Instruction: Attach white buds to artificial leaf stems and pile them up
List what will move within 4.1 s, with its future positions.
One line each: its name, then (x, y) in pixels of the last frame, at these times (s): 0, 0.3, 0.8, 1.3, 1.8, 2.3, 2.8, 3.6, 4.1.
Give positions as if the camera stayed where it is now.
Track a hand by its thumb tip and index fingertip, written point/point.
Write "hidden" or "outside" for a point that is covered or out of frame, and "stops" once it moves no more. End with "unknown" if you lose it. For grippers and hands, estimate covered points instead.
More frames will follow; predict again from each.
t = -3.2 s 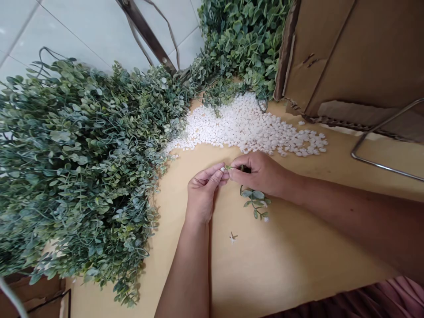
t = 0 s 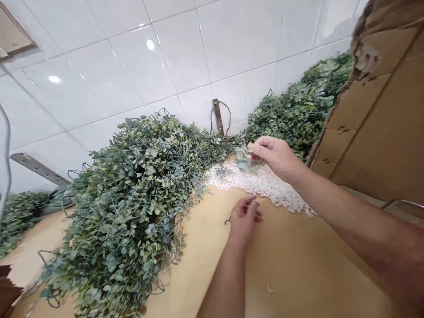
gray-green artificial leaf sprig: (243, 159) (281, 216) (276, 211) (276, 212) (286, 229) (277, 218) (276, 218) (278, 222) (280, 222)
thin hooked green stem: (228, 220) (230, 223) (237, 218) (246, 216) (244, 217) (295, 233) (293, 232) (295, 237) (295, 235)
left hand: (260, 200)/(258, 198) (253, 200)/(258, 198) (268, 207)/(270, 214) (284, 213)/(278, 218) (306, 237)/(297, 246) (248, 192)/(248, 189) (248, 190)/(249, 192) (270, 209)/(263, 210) (272, 212)/(263, 210)
right hand: (244, 147)/(252, 154) (275, 205)/(284, 197) (281, 200)/(275, 194) (283, 201)/(273, 199) (274, 209)/(268, 210) (270, 206)/(277, 215) (270, 206)/(274, 217) (271, 215)/(274, 223) (273, 212)/(280, 222)

